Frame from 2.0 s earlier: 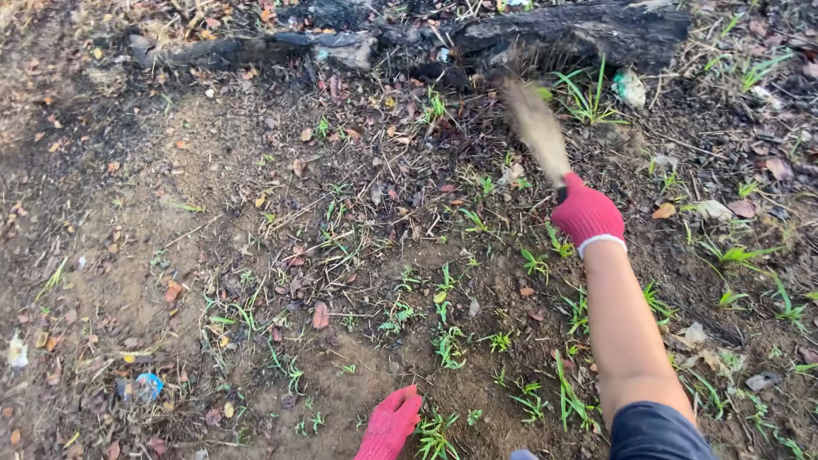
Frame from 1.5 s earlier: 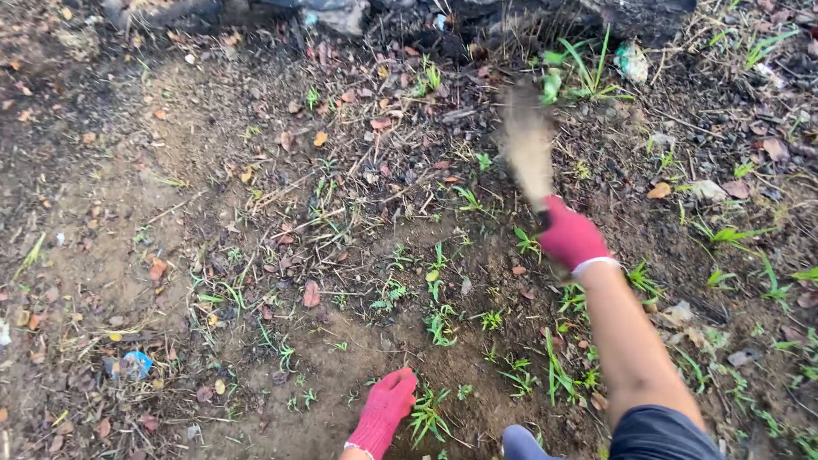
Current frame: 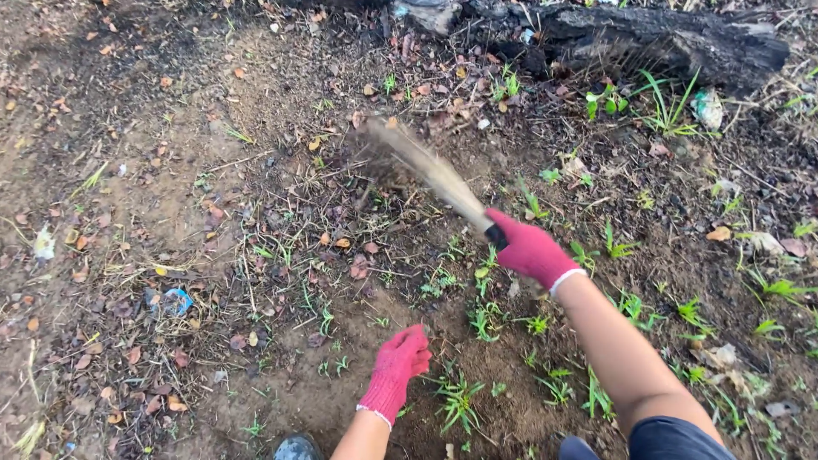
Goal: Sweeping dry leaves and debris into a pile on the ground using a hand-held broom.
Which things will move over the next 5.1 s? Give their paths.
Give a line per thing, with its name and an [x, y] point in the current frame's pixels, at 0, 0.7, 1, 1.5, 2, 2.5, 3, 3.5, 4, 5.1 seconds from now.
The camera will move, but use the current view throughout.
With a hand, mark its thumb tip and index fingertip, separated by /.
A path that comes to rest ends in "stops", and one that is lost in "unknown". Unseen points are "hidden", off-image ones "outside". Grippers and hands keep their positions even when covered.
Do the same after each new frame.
straw hand broom: [447, 185] [464, 162] [457, 176] [423, 269] [413, 292] [244, 278] [196, 293] [242, 243] [268, 265] [240, 384]
pile of dry leaves and twigs: [345, 204] [321, 197] [321, 197] [321, 197] [321, 197] [321, 197] [118, 283] [129, 262] [143, 263] [143, 263]
left hand: [420, 336]/[420, 329] [412, 337]/[413, 331] [406, 326]/[411, 327] [443, 315]/[437, 313] [417, 332]/[402, 322] [254, 316]/[249, 325] [217, 319]/[225, 325] [254, 272]/[261, 279] [261, 314]/[260, 309] [219, 450]/[210, 451]
right hand: [505, 258]/[489, 211] [496, 219]/[492, 182] [473, 241]/[470, 204] [468, 261]/[466, 237] [449, 266]/[461, 249] [443, 291]/[454, 269] [411, 299]/[429, 274] [376, 310]/[398, 285] [370, 319]/[389, 291] [365, 324]/[387, 299]

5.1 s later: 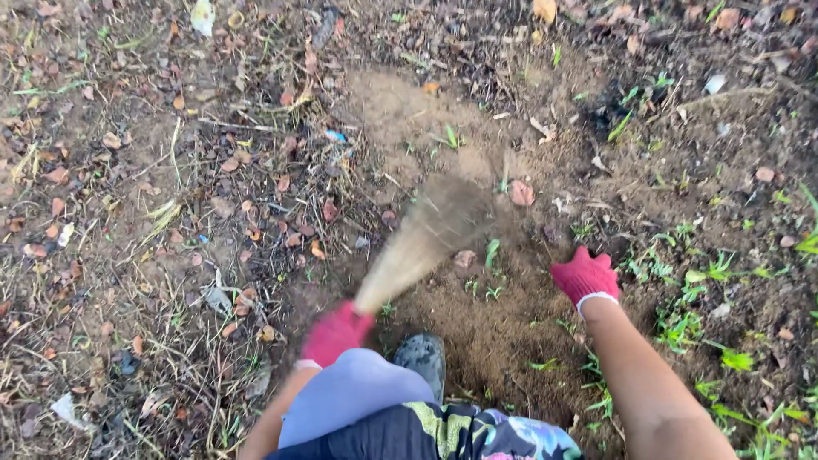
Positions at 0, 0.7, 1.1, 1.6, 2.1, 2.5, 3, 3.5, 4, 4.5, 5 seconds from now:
straw hand broom: [399, 266] [364, 78] [460, 50] [620, 53] [753, 27] outside outside outside outside [760, 33] [646, 57]
pile of dry leaves and twigs: [268, 141] [262, 73] [287, 66] stops
left hand: [370, 320]/[355, 314] [387, 112]/[389, 133] [459, 80]/[439, 91] [622, 75]/[598, 104] [774, 57]/[731, 83] [798, 37]/[749, 58] outside outside/[707, 4] outside [753, 71]/[723, 76] [639, 91]/[611, 99]
right hand: [554, 270]/[582, 252] [567, 221]/[591, 197] [586, 171]/[591, 149] [757, 162]/[778, 136] [760, 153]/[786, 138] [762, 153]/[789, 133] [765, 153]/[792, 132] [759, 155]/[787, 133] [761, 151]/[788, 130] [758, 155]/[785, 134] [751, 160]/[778, 140]

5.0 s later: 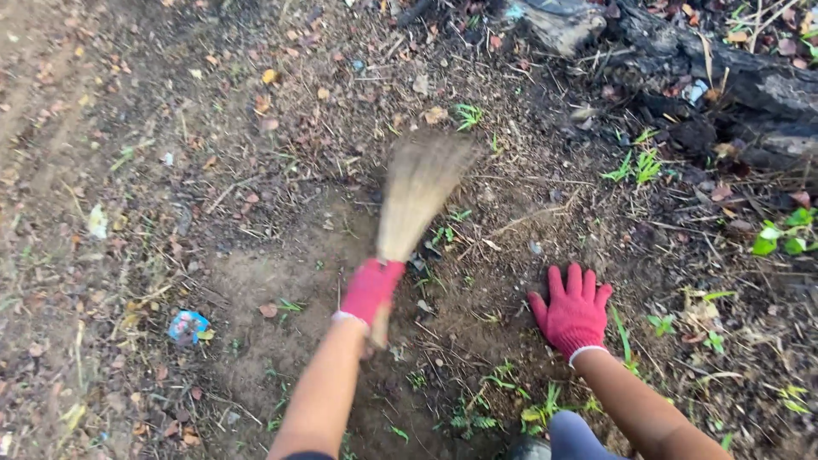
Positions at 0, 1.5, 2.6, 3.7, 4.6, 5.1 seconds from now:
straw hand broom: [404, 227] [272, 252] [131, 427] outside [185, 350] [238, 258]
blue printed plastic wrapper: [188, 327] [188, 327] [203, 311] [223, 291] [223, 291] [187, 238]
pile of dry leaves and twigs: [147, 268] [147, 268] [144, 282] [79, 382] [112, 304] [124, 231]
left hand: [400, 264]/[386, 268] [276, 284]/[268, 293] outside/[150, 457] outside outside outside
right hand: [532, 299]/[557, 271] [534, 297]/[554, 265] [298, 400]/[295, 359] outside/[158, 455] [221, 345]/[196, 345] [272, 248]/[249, 254]

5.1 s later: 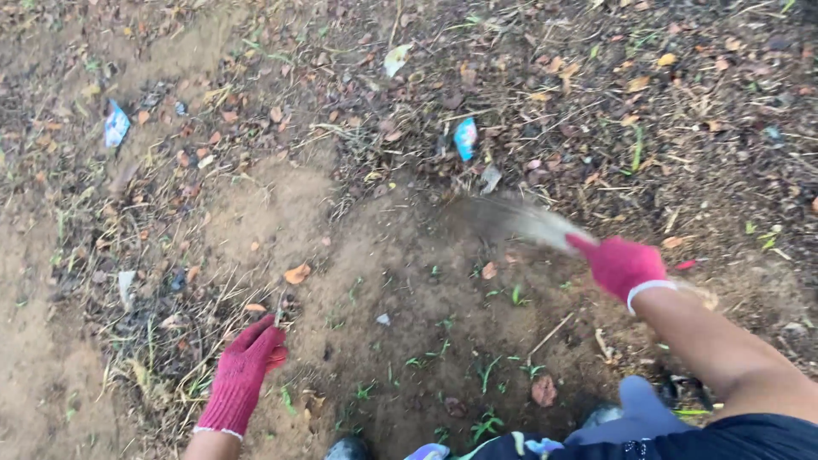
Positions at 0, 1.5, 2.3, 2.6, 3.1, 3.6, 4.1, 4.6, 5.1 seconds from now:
straw hand broom: [550, 230] [407, 166] [381, 109] [422, 149] [555, 83] [604, 163] [718, 153] [765, 105] outside
blue printed plastic wrapper: [465, 138] [507, 67] hidden hidden hidden hidden hidden hidden hidden
pile of dry leaves and twigs: [479, 115] [524, 83] [524, 83] [524, 83] [574, 21] [580, 32] stops
left hand: [276, 329]/[274, 316] [425, 207]/[411, 186] [412, 153]/[395, 128] [449, 198]/[420, 165] [568, 155]/[539, 115] [559, 198]/[560, 164] [692, 191]/[675, 172] [776, 159]/[748, 157] outside/[816, 156]
right hand: [600, 259]/[559, 235] [591, 250]/[607, 217] [570, 232]/[587, 199] [573, 234]/[591, 201] [574, 238]/[591, 204] [690, 242]/[738, 232] [692, 246]/[745, 249] stops

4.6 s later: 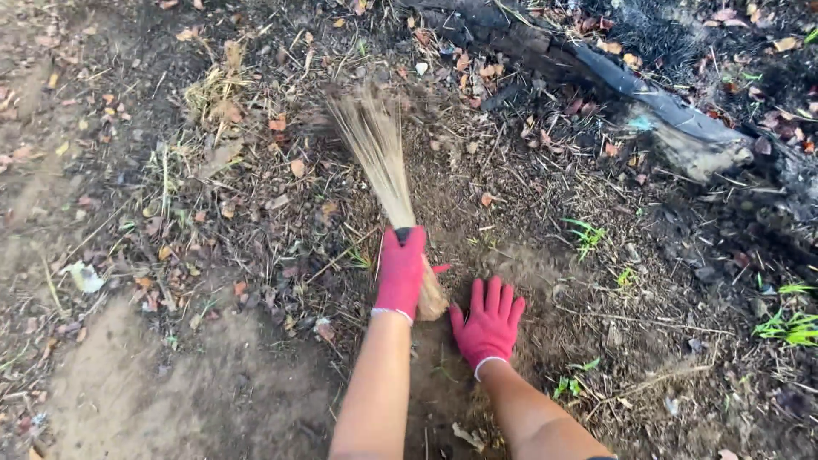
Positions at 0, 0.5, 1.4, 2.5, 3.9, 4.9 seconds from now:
straw hand broom: [394, 198] [480, 166] [449, 171] [178, 312] [189, 385] [104, 378]
pile of dry leaves and twigs: [236, 192] [236, 192] [236, 192] [218, 223] [189, 211] [142, 230]
left hand: [434, 236]/[423, 232] [479, 205]/[460, 197] [461, 210]/[458, 212] [209, 369]/[185, 372] [215, 459]/[199, 446] [134, 449]/[125, 438]
right hand: [455, 315]/[483, 286] [459, 311]/[486, 285] [461, 317]/[487, 288] [455, 327]/[481, 297] [408, 352]/[428, 313] [294, 445]/[296, 419]

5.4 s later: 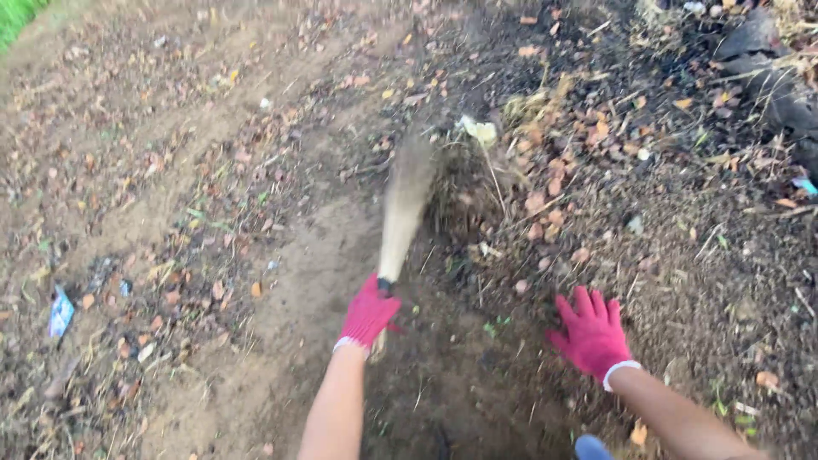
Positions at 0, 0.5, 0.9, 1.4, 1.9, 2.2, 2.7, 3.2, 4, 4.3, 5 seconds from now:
straw hand broom: [397, 236] [393, 200] [448, 186] [481, 239] [630, 248] outside [730, 190] [709, 152] [643, 181] [706, 252] [541, 335]
crumpled pale yellow-white scrap: [478, 129] [495, 124] [537, 132] [537, 143] stops
pile of dry leaves and twigs: [530, 166] [538, 165] [546, 166] [547, 179] [547, 179] [547, 179] [547, 179] [540, 165] [525, 188] stops
left hand: [394, 298]/[388, 280] [403, 247]/[396, 228] [437, 245]/[428, 222] [505, 310]/[479, 285] [597, 364]/[594, 345] [536, 338]/[527, 319] [529, 340]/[516, 327] [505, 349]/[500, 346] [492, 364]/[479, 351] [503, 364]/[490, 354] [482, 376]/[474, 360]
right hand: [548, 341]/[558, 300] [551, 319]/[563, 283] [553, 321]/[563, 283] [517, 323]/[521, 297] [619, 297]/[613, 285] [771, 291]/[806, 245] [746, 245]/[754, 203] [741, 216]/[739, 164] [687, 249]/[678, 199] [712, 321]/[719, 275] [610, 365]/[585, 337]

